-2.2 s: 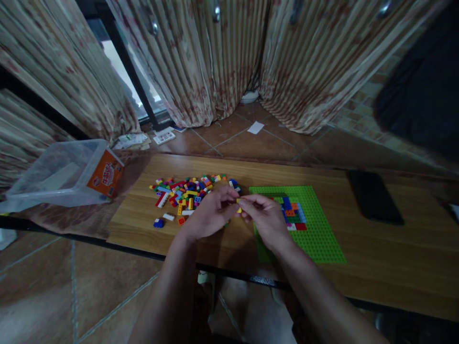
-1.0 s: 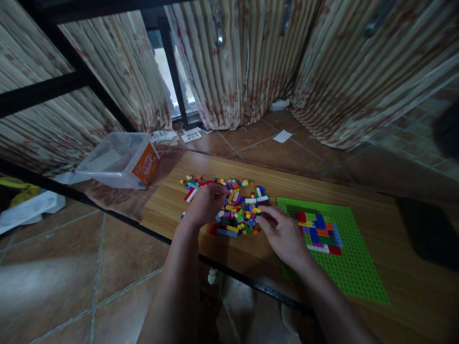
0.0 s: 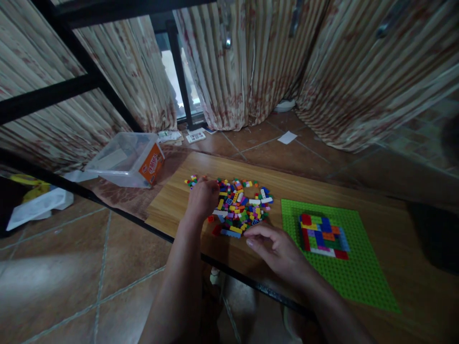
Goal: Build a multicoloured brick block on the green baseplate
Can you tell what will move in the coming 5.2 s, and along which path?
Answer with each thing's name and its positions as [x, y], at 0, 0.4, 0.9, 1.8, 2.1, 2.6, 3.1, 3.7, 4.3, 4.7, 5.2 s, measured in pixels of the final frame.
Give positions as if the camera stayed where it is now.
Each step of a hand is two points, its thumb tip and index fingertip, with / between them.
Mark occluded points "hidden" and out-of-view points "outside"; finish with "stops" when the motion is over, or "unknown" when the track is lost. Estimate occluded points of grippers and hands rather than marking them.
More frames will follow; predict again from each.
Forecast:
small green brick: hidden hidden hidden hidden hidden [274, 209] [273, 208] [267, 211] [280, 210] [290, 210] [320, 224]
left hand: [216, 191]/[219, 191] [219, 194]/[222, 192] [220, 193]/[221, 189] [221, 195]/[222, 194] [233, 196]/[234, 191] [276, 213]/[274, 214] [277, 211]/[273, 211] [271, 210]/[267, 209] [274, 212]/[270, 213] [271, 207]/[266, 211] [245, 194]/[245, 195]
right hand: [249, 242]/[243, 241] [251, 240]/[244, 241] [251, 240]/[245, 243] [250, 241]/[243, 242] [255, 230]/[249, 233] [274, 210]/[270, 213] [279, 209]/[273, 215] [271, 216]/[267, 210] [271, 210]/[268, 211] [295, 211]/[288, 213] [320, 224]/[323, 229]

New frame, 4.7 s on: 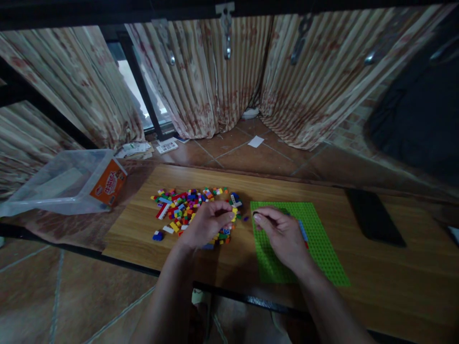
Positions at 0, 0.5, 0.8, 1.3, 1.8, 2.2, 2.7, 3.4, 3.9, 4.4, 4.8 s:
small green brick: [254, 214] [282, 222] [280, 224] [280, 223] hidden hidden hidden hidden hidden hidden hidden
black brick: hidden hidden hidden hidden hidden hidden hidden hidden [213, 237] [240, 218] [280, 224]
left hand: [236, 215]/[233, 219] [214, 204]/[214, 205] [241, 213]/[246, 214] [280, 244]/[287, 238] [285, 246]/[292, 240] [285, 249]/[290, 242] [256, 222]/[260, 211] [192, 190]/[192, 186] [190, 191]/[191, 188] [220, 201]/[222, 198] [272, 237]/[280, 229]
right hand: [257, 215]/[253, 218] [282, 222]/[285, 227] [280, 220]/[286, 229] [285, 217]/[290, 226] [288, 215]/[294, 220] [284, 217]/[292, 224] [284, 216]/[286, 218] [211, 241]/[204, 229] [209, 239]/[207, 236] [243, 222]/[237, 216] [281, 225]/[282, 222]

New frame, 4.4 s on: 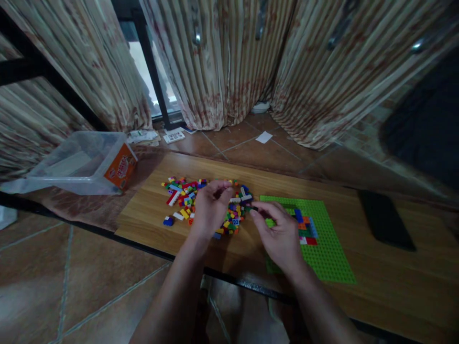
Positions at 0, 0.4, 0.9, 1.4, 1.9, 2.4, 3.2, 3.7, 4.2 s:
black brick: [252, 208] [291, 218] [294, 221] [292, 219] [291, 218] stops
left hand: [234, 191]/[235, 188] [283, 230]/[290, 222] [288, 237]/[296, 222] [287, 239]/[296, 224] [287, 241]/[294, 221] [288, 241]/[296, 223] [288, 241]/[294, 221] [288, 242]/[296, 223] [287, 242]/[298, 226]
right hand: [256, 212]/[250, 207] [293, 219]/[293, 217] [291, 220]/[292, 219] [297, 218]/[294, 220] [295, 221]/[291, 218] [295, 219]/[290, 217] [296, 219]/[292, 214] [296, 211]/[299, 209] [294, 212]/[297, 211]

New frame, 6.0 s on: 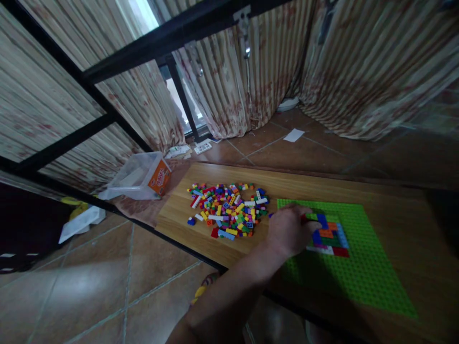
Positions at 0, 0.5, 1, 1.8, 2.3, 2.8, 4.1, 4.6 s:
white brick: [250, 204] [250, 204] [247, 203] [285, 211] [304, 219] [305, 219] [306, 224] [306, 225]
left hand: [319, 224]/[312, 215] [306, 218]/[301, 207] [238, 201]/[246, 198] [284, 213]/[290, 214] [302, 221]/[304, 223] [309, 225]/[307, 225] [304, 230]/[309, 225] [302, 229]/[308, 216]

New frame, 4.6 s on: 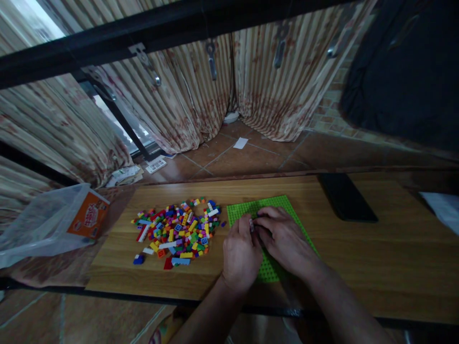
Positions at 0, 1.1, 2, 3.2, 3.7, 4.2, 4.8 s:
left hand: [250, 232]/[252, 219] [226, 223]/[229, 210] [211, 216]/[216, 212] [244, 230]/[249, 230] [247, 234]/[252, 229] [250, 237]/[253, 229] [251, 235]/[253, 233]
right hand: [260, 226]/[252, 230] [255, 219]/[255, 220] [251, 222]/[255, 212] [266, 206]/[263, 206] [266, 207]/[263, 208] [266, 208]/[263, 209] [250, 222]/[253, 209]

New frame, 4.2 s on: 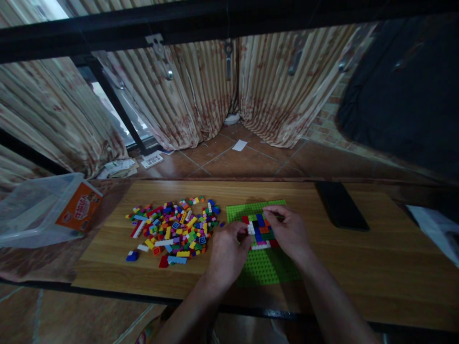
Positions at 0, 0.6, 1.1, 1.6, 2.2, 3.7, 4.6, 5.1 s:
left hand: [249, 238]/[252, 231] [249, 237]/[251, 235] [247, 238]/[249, 235] [222, 221]/[228, 220] [210, 211]/[210, 209] [265, 241]/[270, 234] [278, 256]/[280, 239] [280, 260]/[278, 235]
right hand: [266, 211]/[262, 212] [249, 224]/[252, 211] [248, 225]/[251, 213] [265, 210]/[262, 209] [271, 209]/[269, 208] [274, 225]/[274, 227] [272, 222]/[275, 227] [270, 225]/[275, 234]

